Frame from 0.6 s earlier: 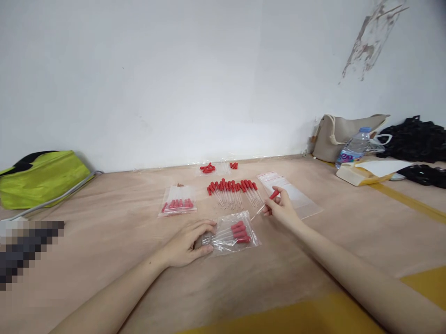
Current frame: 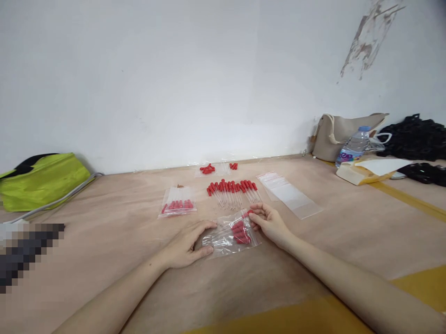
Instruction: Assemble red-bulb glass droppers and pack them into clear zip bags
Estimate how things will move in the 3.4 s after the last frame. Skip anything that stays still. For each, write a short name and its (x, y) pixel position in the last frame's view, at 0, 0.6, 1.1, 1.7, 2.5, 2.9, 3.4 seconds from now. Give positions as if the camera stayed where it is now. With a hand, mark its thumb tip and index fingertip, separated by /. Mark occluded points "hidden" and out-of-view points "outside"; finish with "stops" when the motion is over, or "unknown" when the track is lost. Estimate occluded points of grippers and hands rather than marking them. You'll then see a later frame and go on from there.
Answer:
clear zip bag: (229, 235) (230, 235) (231, 237) (231, 215) (181, 198) (187, 199) (187, 197)
red-bulb glass dropper: (238, 221) (230, 227) hidden hidden hidden hidden hidden
left hand: (211, 249)/(217, 227) (211, 249)/(219, 226) (212, 249)/(219, 227) (208, 224)/(207, 208) (190, 194)/(188, 188) (191, 192)/(188, 184) (210, 221)/(213, 220)
right hand: (248, 214)/(251, 211) (240, 217)/(243, 218) (241, 224)/(242, 225) (253, 208)/(246, 207) (292, 194)/(297, 193) (295, 197)/(299, 199) (296, 195)/(297, 195)

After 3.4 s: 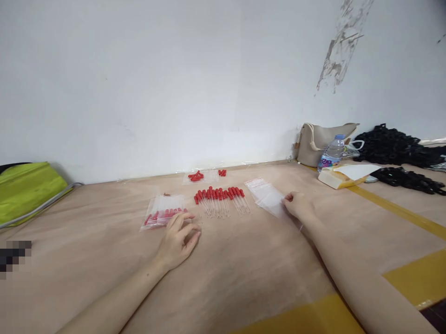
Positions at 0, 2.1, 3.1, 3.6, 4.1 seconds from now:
clear zip bag: (279, 204) (213, 245) stops
red-bulb glass dropper: hidden hidden (247, 216) (226, 236) (218, 243)
left hand: (196, 232)/(199, 231) (214, 273)/(220, 244) (203, 261)/(209, 239) (204, 261)/(209, 236) (198, 257)/(204, 239)
right hand: (282, 201)/(283, 201) (237, 195)/(237, 194) (247, 212)/(253, 202) (239, 235)/(239, 229) (234, 238)/(226, 237)

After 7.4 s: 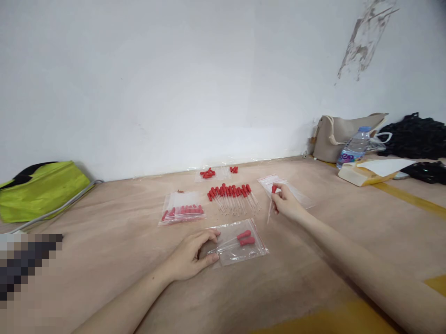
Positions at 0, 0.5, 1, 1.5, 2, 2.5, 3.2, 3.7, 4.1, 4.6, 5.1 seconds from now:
red-bulb glass dropper: (271, 201) (264, 211) (249, 228) (235, 235) hidden hidden hidden hidden hidden hidden hidden
red-bulb glass dropper: hidden hidden hidden hidden (254, 196) (261, 191) (261, 212) (271, 210) (263, 215) (245, 230) (235, 230)
left hand: (216, 257)/(219, 245) (217, 257)/(221, 239) (217, 257)/(222, 236) (218, 256)/(222, 235) (218, 257)/(226, 238) (217, 258)/(226, 239) (217, 256)/(225, 240) (218, 255)/(225, 239) (217, 256)/(225, 239) (218, 256)/(224, 233) (218, 255)/(224, 233)
right hand: (271, 194)/(271, 185) (266, 204)/(273, 200) (258, 218)/(264, 217) (251, 229)/(246, 233) (256, 196)/(257, 194) (260, 190)/(258, 184) (263, 207)/(269, 200) (273, 204)/(278, 195) (266, 208)/(270, 205) (255, 227)/(256, 220) (250, 220)/(248, 219)

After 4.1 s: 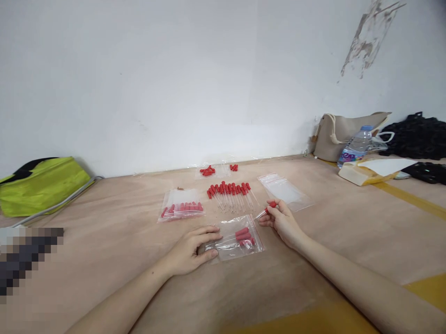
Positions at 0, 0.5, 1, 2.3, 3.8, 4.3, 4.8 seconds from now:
red-bulb glass dropper: (262, 212) (244, 227) (234, 227) hidden hidden hidden hidden
red-bulb glass dropper: hidden hidden hidden (253, 193) (247, 220) (235, 226) hidden
left hand: (216, 252)/(223, 236) (217, 252)/(222, 230) (217, 251)/(223, 230) (216, 252)/(224, 235) (216, 250)/(221, 226) stops
right hand: (265, 206)/(269, 203) (253, 225)/(255, 217) (249, 218)/(247, 216) (247, 190)/(247, 186) (258, 212)/(261, 206) (246, 218)/(245, 217) (246, 217)/(249, 212)

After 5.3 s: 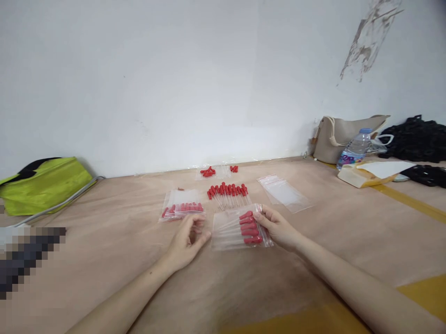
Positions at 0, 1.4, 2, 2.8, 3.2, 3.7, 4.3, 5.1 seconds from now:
clear zip bag: (240, 228) (180, 205) (183, 204) (186, 202) stops
clear zip bag: (290, 196) (288, 194) (291, 189) (220, 239) (220, 238) (231, 236) (239, 235) (243, 233)
red-bulb glass dropper: hidden hidden hidden hidden (248, 195) (267, 205) (263, 212) (238, 237)
left hand: (208, 232)/(206, 222) (190, 203)/(187, 195) (210, 195)/(207, 191) (216, 231)/(221, 220) (210, 266)/(220, 245) (233, 266)/(239, 241) (229, 252)/(232, 227) (229, 252)/(236, 237)
right hand: (255, 213)/(251, 216) (295, 198)/(307, 194) (296, 188)/(300, 191) (255, 205)/(257, 205) (244, 195)/(245, 193) (263, 197)/(271, 185) (267, 203)/(268, 201) (254, 233)/(250, 237)

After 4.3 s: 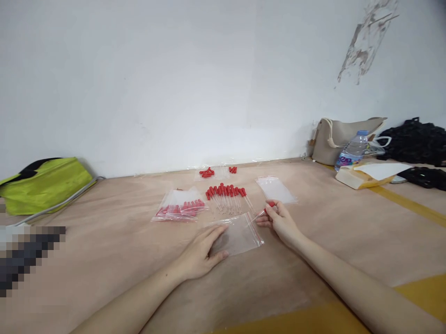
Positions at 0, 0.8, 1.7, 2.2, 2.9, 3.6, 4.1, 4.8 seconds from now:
red-bulb glass dropper: (261, 213) (235, 237) (238, 236) (238, 236) (238, 236) hidden hidden hidden
red-bulb glass dropper: hidden hidden (247, 196) (273, 208) (249, 223) (238, 238) hidden hidden
red-bulb glass dropper: hidden hidden (246, 198) (246, 198) (246, 198) (246, 198) (253, 203) (264, 212)
left hand: (226, 252)/(230, 227) (226, 252)/(234, 238) (220, 246)/(233, 237) (224, 251)/(230, 232) (224, 251)/(230, 229) (225, 252)/(233, 235) (224, 251)/(233, 237) (224, 251)/(232, 233)
right hand: (265, 204)/(266, 202) (252, 234)/(247, 238) (244, 192)/(245, 186) (273, 203)/(279, 191) (256, 221)/(255, 220) (256, 220)/(257, 225) unknown

